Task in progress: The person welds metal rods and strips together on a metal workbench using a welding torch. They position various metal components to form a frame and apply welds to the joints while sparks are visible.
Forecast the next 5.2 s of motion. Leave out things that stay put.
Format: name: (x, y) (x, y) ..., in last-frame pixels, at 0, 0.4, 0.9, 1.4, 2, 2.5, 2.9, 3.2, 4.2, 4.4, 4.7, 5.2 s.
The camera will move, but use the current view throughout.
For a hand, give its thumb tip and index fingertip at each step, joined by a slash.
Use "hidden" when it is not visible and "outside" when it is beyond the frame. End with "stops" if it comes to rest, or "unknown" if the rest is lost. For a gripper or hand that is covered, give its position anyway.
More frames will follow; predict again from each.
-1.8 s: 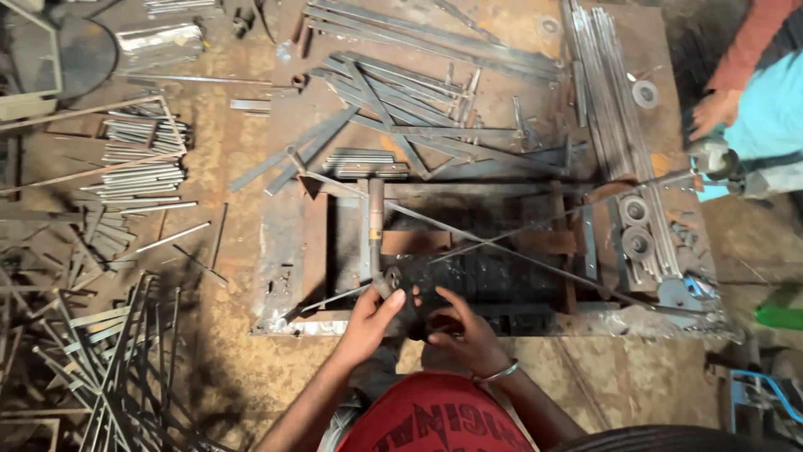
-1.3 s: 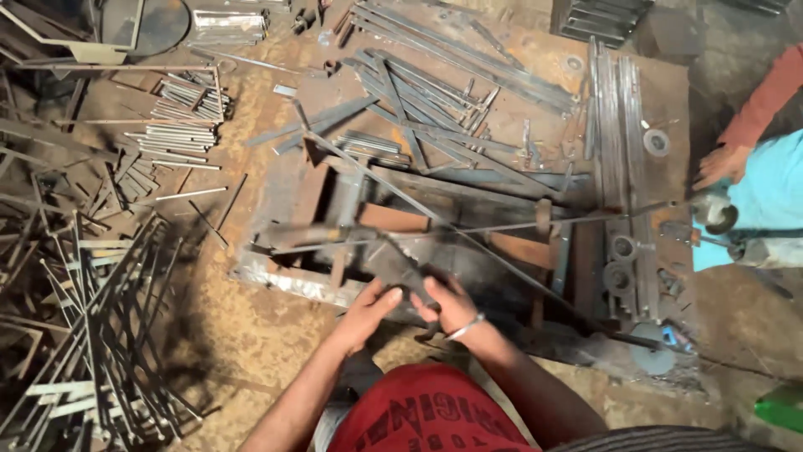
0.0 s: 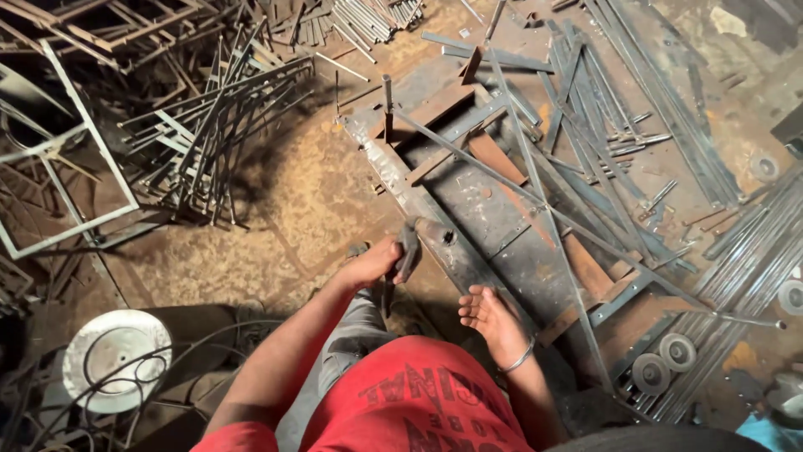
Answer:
MIG welding torch: (409, 239) (416, 237) (396, 228) (367, 239) (370, 243) (370, 238) (379, 280) (388, 295) (384, 276) (379, 277) (364, 271) (361, 257)
left hand: (392, 248)/(402, 273) (394, 240)/(409, 272) (398, 246)/(395, 245) (376, 251)/(372, 250) (373, 251)/(358, 247) (374, 250)/(356, 244) (387, 301)/(374, 291) (398, 319)/(390, 297) (392, 297)/(380, 283) (384, 298)/(369, 283) (369, 285)/(366, 275) (345, 243)/(361, 276)
right hand: (489, 293)/(474, 293) (490, 309)/(473, 307) (466, 311)/(453, 308) (456, 315)/(445, 314) (449, 319)/(441, 318) (439, 323)/(434, 319) (450, 305)/(438, 281) (455, 299)/(439, 269) outside (432, 405)/(436, 394) (440, 363)/(437, 365) (438, 348)/(443, 338)

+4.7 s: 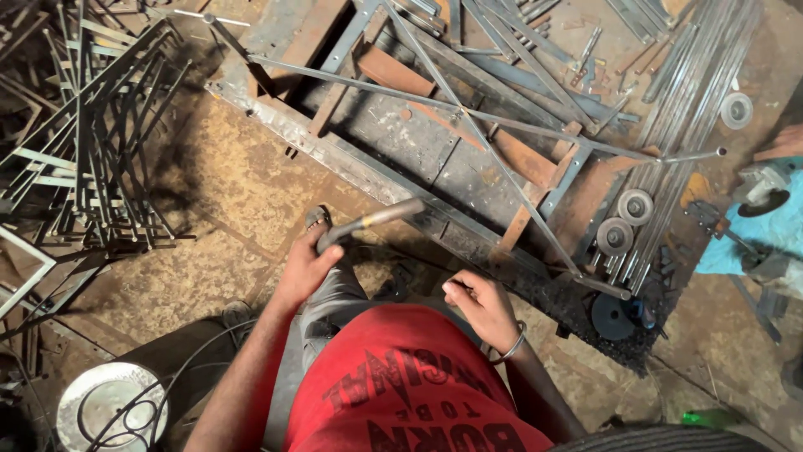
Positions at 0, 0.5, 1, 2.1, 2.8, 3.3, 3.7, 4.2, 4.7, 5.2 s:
MIG welding torch: (331, 236) (321, 224) (342, 215) (420, 174) (400, 162) (364, 135) (354, 133) (355, 134) (355, 136) (358, 144)
left hand: (342, 248)/(336, 238) (294, 219)/(332, 242) (318, 203)/(361, 233) (410, 183)/(405, 176) (357, 168)/(342, 149) (340, 134)/(340, 114) (334, 135)/(335, 109) (337, 132)/(337, 113) (338, 138)/(334, 115) (339, 149)/(335, 124)
right hand: (448, 285)/(447, 288) (440, 273)/(441, 260) (430, 272)/(430, 251) (399, 230)/(402, 191) (394, 191)/(393, 191) (350, 155)/(372, 152) (341, 158)/(355, 161) (343, 155)/(354, 160) (340, 156)/(351, 159) (339, 163)/(359, 160)

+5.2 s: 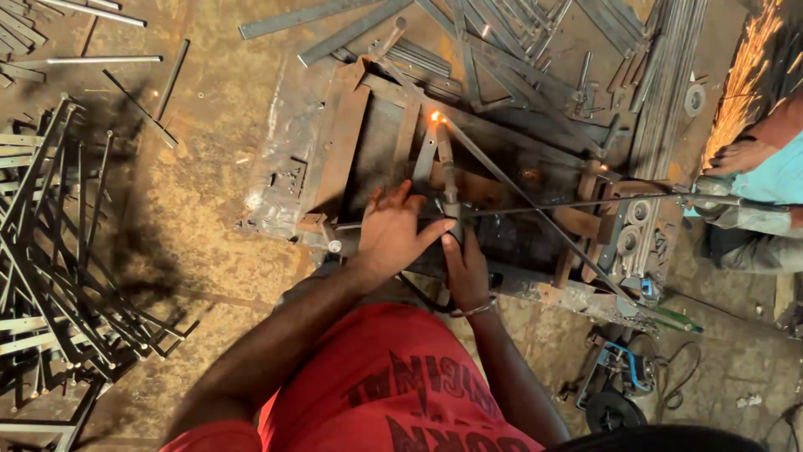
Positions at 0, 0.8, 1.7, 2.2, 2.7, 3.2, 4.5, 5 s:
MIG welding torch: (452, 210) (451, 213) (450, 218) (453, 220) (451, 220) (451, 221) (576, 108) (450, 63)
left hand: (448, 226)/(415, 201) (447, 225)/(418, 201) (446, 230)/(419, 204) (449, 233)/(422, 207) (447, 230)/(420, 209) (447, 234)/(422, 212) (464, 238)/(446, 214) (455, 221)/(434, 211)
right hand: (449, 236)/(452, 220) (447, 237)/(447, 233) (446, 240)/(444, 237) (448, 243)/(446, 243) (445, 244)/(445, 244) (446, 244)/(445, 243) (589, 151)/(551, 151) (480, 56)/(522, 71)

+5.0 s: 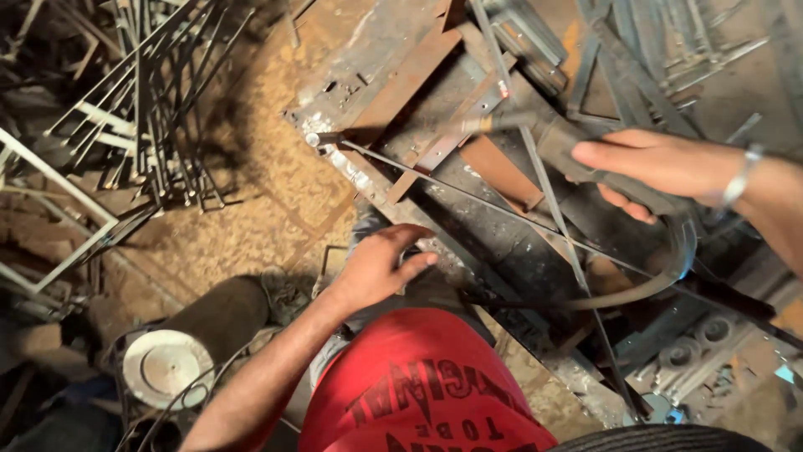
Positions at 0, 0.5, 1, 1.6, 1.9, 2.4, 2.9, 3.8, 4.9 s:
MIG welding torch: (550, 132) (522, 138) (518, 153) (519, 155) (520, 153) (522, 154) (526, 158) (529, 160) (531, 166)
left hand: (434, 259)/(429, 235) (456, 253)/(451, 225) (461, 246)/(455, 219) (456, 238)/(450, 211) (457, 240)/(451, 213) (452, 242)/(448, 216) (451, 242)/(448, 214) (453, 237)/(439, 161) (451, 235)/(437, 162)
right hand: (577, 150)/(603, 192) (540, 144)/(572, 182) (535, 160)/(567, 193) (538, 161)/(571, 191) (538, 161)/(567, 192) (540, 162)/(570, 195) (545, 165)/(579, 198) (547, 167)/(582, 203) (550, 173)/(588, 205)

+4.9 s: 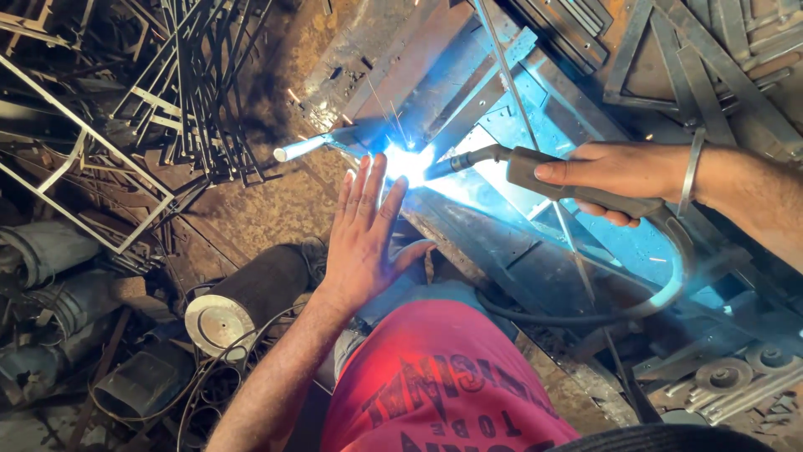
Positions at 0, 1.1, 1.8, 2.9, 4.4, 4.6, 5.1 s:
MIG welding torch: (514, 164) (721, 198) (544, 335) (510, 292) (522, 290) stops
left hand: (431, 245)/(403, 176) (416, 251)/(391, 185) (455, 349)/(488, 307) (507, 318)/(492, 325) (516, 316)/(499, 326) (517, 313)/(507, 321) (520, 311)/(501, 325)
right hand: (534, 173)/(583, 205) (741, 253)/(657, 229) (519, 365)/(510, 349) (506, 327)/(501, 322) (513, 324)/(510, 315) (519, 321)/(515, 312) (521, 320)/(514, 309)

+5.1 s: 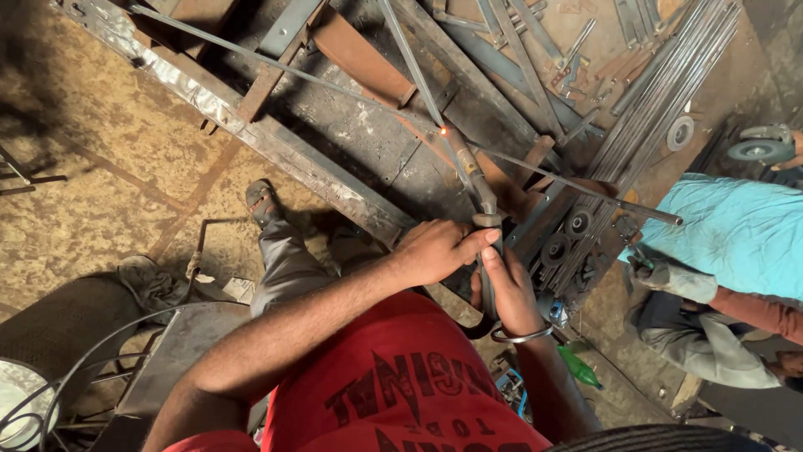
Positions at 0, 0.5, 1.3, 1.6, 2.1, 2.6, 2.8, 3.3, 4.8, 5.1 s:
MIG welding torch: (488, 218) (489, 217) (485, 215) (489, 213) (492, 218) (493, 245) (477, 249) (466, 271) (640, 276) (632, 269)
left hand: (494, 238)/(464, 260) (492, 237)/(458, 256) (490, 233)/(463, 254) (493, 232)/(465, 255) (496, 237)/(471, 253) (487, 268)/(467, 262) (483, 284)/(459, 265) (472, 305)/(437, 285) (655, 292)/(621, 292) (646, 286)/(615, 284)
right hand: (491, 248)/(473, 244) (489, 246)/(471, 249) (489, 245)/(471, 251) (491, 245)/(475, 250) (494, 248)/(474, 247) (487, 275)/(468, 260) (462, 279)/(449, 269) (445, 310)/(451, 283) (641, 304)/(651, 289) (629, 297)/(643, 283)

